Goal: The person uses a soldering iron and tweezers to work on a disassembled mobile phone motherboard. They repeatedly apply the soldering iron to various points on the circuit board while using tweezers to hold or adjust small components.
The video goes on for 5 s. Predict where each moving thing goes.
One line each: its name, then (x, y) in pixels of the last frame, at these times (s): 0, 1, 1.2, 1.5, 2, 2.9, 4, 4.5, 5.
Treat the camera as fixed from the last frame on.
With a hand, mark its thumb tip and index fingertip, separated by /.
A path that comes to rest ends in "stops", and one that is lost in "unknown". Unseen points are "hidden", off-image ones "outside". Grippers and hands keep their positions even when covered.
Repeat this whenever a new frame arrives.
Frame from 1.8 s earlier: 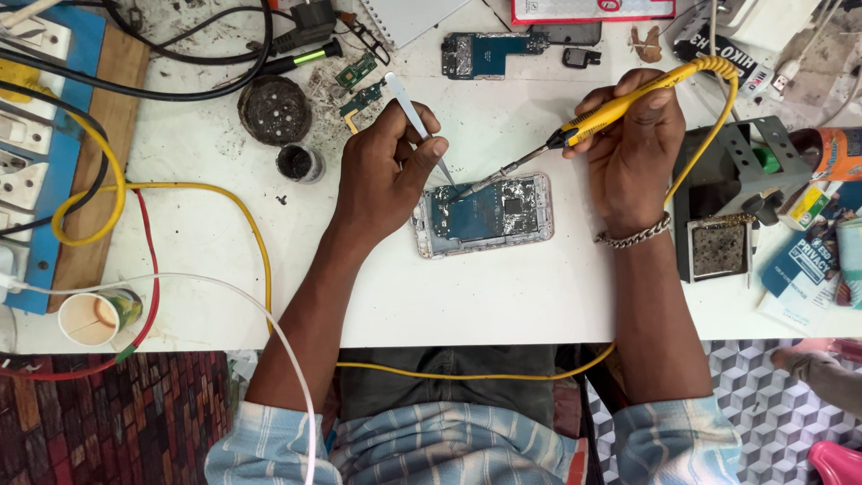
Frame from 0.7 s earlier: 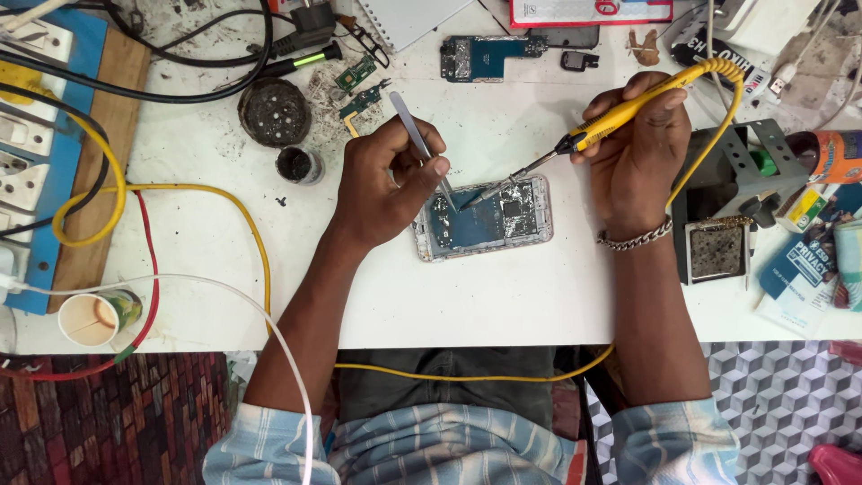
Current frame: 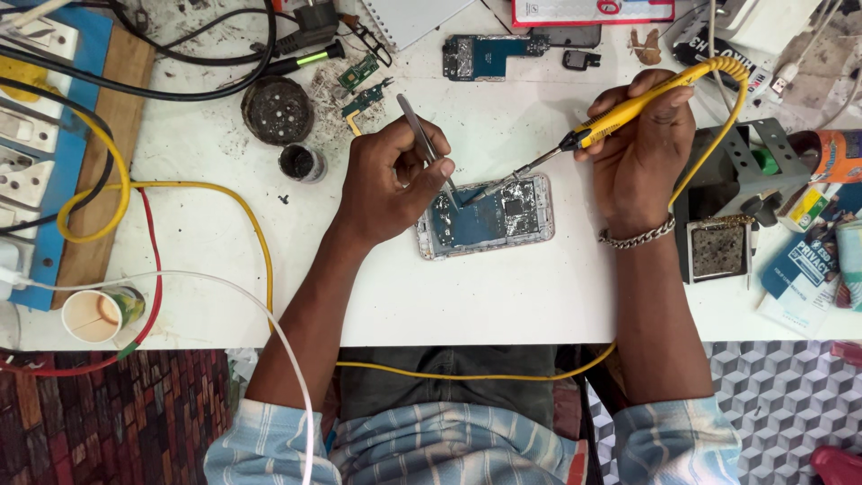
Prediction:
yellow soldering iron: (613, 119) (621, 117) (623, 116) (624, 116) (629, 113) (654, 129) stops
metal tweezers: (428, 150) (428, 154) (426, 154) (428, 155) (428, 151) (453, 157) (458, 158) (456, 159) (441, 151)
left hand: (453, 164)/(440, 158) (453, 176)/(441, 169) (454, 175)/(440, 168) (453, 177)/(442, 170) (456, 171)/(444, 165) (478, 171)/(465, 158) (481, 178)/(470, 161) (479, 178)/(466, 165) (465, 164)/(453, 149)
right hand: (692, 90)/(634, 98) (710, 88)/(647, 94) (711, 88)/(648, 94) (712, 89)/(649, 95) (718, 85)/(656, 89) (756, 97)/(686, 103) (770, 107)/(701, 103) (771, 111)/(708, 106) (761, 113)/(699, 104)

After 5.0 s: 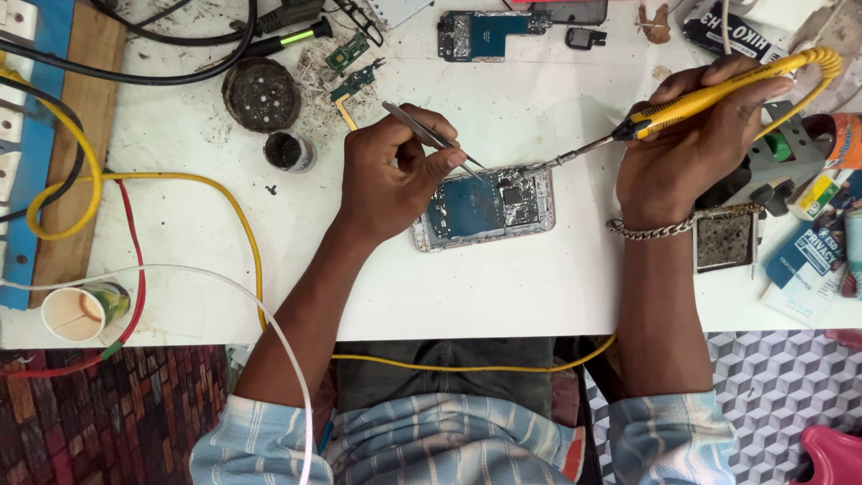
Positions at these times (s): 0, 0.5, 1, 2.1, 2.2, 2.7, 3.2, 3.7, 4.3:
yellow soldering iron: (668, 113) (667, 112) (667, 110) (671, 107) (673, 107) (676, 108) (685, 105) stops
metal tweezers: (436, 140) (444, 145) (442, 144) (432, 130) (423, 122) (379, 114) (380, 96) stops
left hand: (463, 155)/(449, 138) (469, 162)/(454, 147) (466, 160)/(450, 150) (459, 142)/(451, 130) (444, 130)/(435, 120) (343, 95)/(381, 115) (372, 113)/(381, 82) (377, 95)/(397, 84) (387, 109)/(390, 87)
right hand: (776, 99)/(709, 88) (777, 93)/(707, 88) (782, 87)/(709, 85) (783, 77)/(713, 75) (786, 79)/(716, 77) (794, 77)/(719, 75) (799, 74)/(721, 72) (807, 77)/(725, 69) (808, 77)/(727, 69)

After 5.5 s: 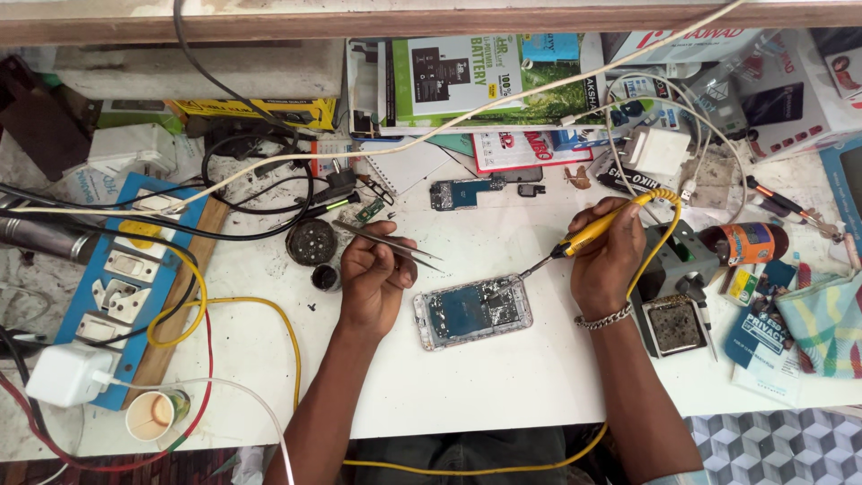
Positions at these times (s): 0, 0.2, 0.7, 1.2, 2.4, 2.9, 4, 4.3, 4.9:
metal tweezers: (387, 242) (385, 250) (436, 282) (432, 283) (450, 277) (438, 270) (430, 272) (390, 255) (401, 252)
left hand: (384, 250)/(391, 231) (375, 253)/(387, 244) (450, 291)/(451, 290) (447, 297)/(446, 296) (451, 297)/(445, 296) (450, 277)/(448, 282) (449, 278)/(450, 270) (388, 254)/(395, 227) (397, 257)/(387, 210)
right hand: (641, 205)/(602, 211) (641, 204)/(602, 209) (651, 210)/(609, 212) (657, 211)/(616, 213) (643, 210)/(603, 212) (659, 210)/(617, 213) stops

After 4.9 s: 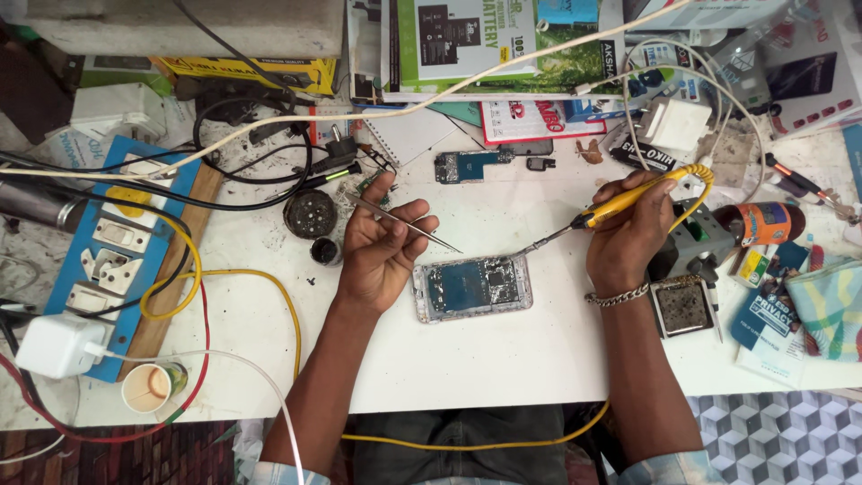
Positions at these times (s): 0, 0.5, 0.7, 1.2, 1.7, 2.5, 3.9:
metal tweezers: (404, 222) (394, 227) (389, 227) (403, 226) (406, 230) (420, 233) (417, 235)
left hand: (400, 227)/(389, 177) (380, 220)/(385, 210) (368, 224)/(384, 215) (398, 226)/(394, 211) (400, 222)/(404, 212) (425, 227)/(424, 215) (421, 228)/(422, 208)

